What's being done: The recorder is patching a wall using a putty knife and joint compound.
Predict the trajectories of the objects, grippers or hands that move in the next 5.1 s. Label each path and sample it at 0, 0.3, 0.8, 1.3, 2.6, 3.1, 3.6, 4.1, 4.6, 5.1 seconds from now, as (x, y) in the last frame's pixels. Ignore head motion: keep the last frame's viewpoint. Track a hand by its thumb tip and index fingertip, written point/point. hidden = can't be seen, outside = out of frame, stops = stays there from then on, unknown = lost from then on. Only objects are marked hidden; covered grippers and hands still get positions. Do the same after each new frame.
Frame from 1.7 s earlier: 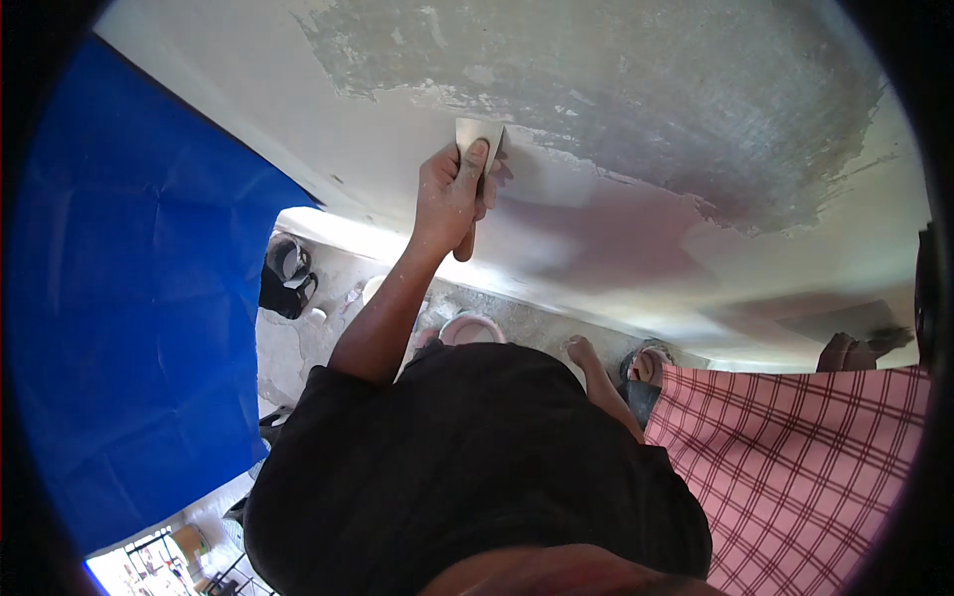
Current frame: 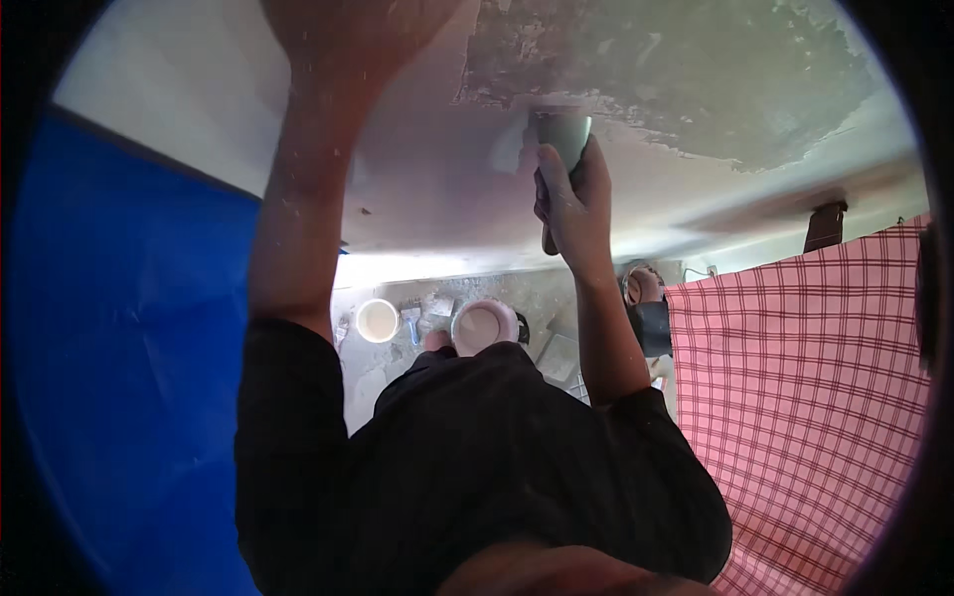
metal putty knife with wooden handle: (559, 155) (553, 144) (548, 145) (550, 148) (528, 273) (473, 163) (451, 180) (458, 162) (442, 156) (455, 159)
right hand: (548, 155)/(546, 150) (537, 132)/(536, 135) (534, 130)/(534, 149) (536, 131)/(530, 146) (537, 275)/(535, 274) (679, 210)/(669, 205) (709, 234)/(700, 229) (730, 182)/(755, 175) (710, 175)/(747, 168) (676, 190)/(716, 182)

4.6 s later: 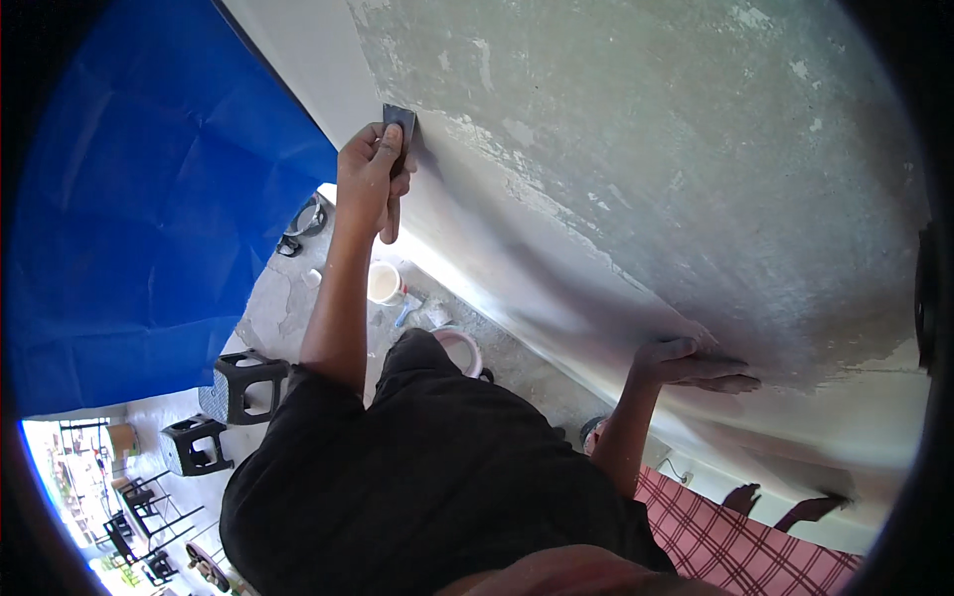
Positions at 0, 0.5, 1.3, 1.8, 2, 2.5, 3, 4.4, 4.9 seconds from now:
metal putty knife with wooden handle: (398, 145) (397, 149) (434, 282) (489, 205) (490, 202) (484, 198) (486, 191) (482, 174) (483, 173)
left hand: (399, 124)/(405, 144) (396, 124)/(404, 146) (434, 269)/(441, 266) (361, 100)/(340, 62) (359, 107)/(333, 67) (356, 108)/(328, 67) (336, 130)/(316, 96) (364, 98)/(335, 59) (367, 102)/(336, 62)
right hand: (694, 342)/(750, 366) (656, 342)/(709, 364) (440, 280)/(440, 272) (486, 184)/(502, 192) (489, 179)/(502, 196) (489, 175)/(498, 196) (485, 168)/(498, 187) (480, 149)/(489, 168) (481, 151)/(488, 168)

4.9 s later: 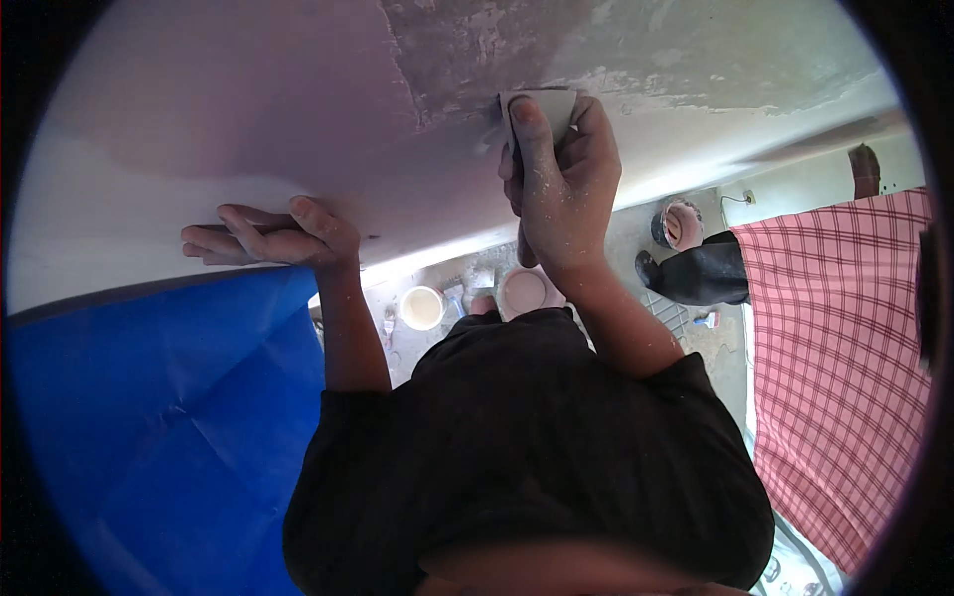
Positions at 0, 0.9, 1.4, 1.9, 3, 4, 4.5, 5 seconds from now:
metal putty knife with wooden handle: (540, 131) (553, 132) (561, 120) (566, 122) (690, 221) (699, 142) (634, 117) (551, 92)
left hand: (303, 196)/(220, 201) (310, 189)/(230, 189) (313, 185)/(228, 184) (316, 177)/(234, 178) (599, 144)/(592, 88) (523, 127)/(415, 114) (529, 132)/(441, 96) (481, 156)/(399, 116)
right hand: (522, 110)/(529, 122) (539, 111)/(545, 122) (541, 96)/(550, 111) (547, 89)/(552, 102) (690, 205)/(686, 209) (698, 161)/(693, 160) (650, 133)/(631, 71) (593, 121)/(544, 56)

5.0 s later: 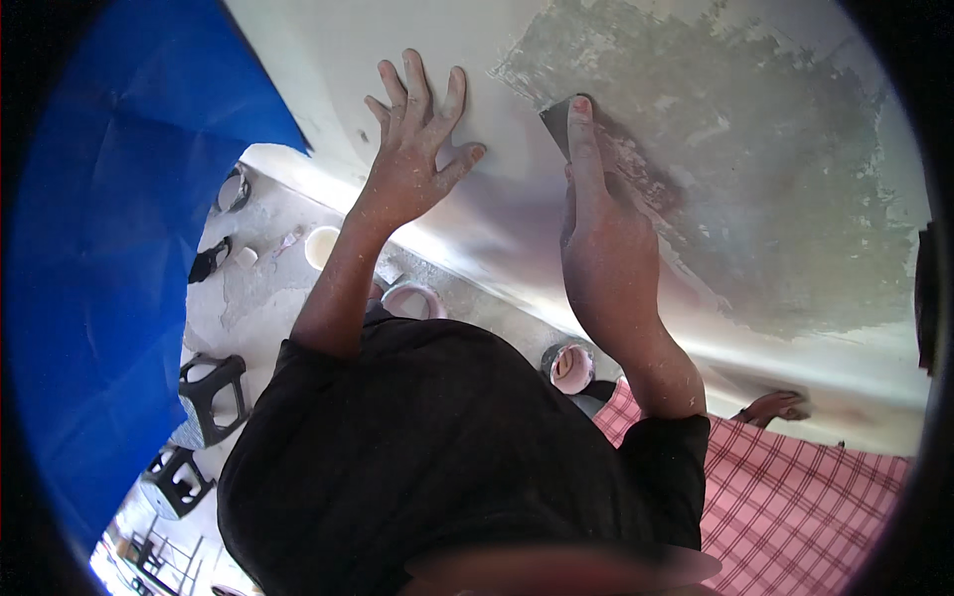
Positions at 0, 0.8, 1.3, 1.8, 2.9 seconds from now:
metal putty knife with wooden handle: (569, 137) (592, 161) (551, 134) (549, 166) (512, 297)
left hand: (483, 152)/(468, 74) (482, 195)/(474, 105) (482, 190)/(466, 108) (422, 194)/(442, 98) (523, 283)/(525, 297)
right hand: (578, 180)/(587, 111) (581, 195)/(611, 133) (556, 177)/(582, 115) (547, 131)/(551, 68) (505, 333)/(518, 305)

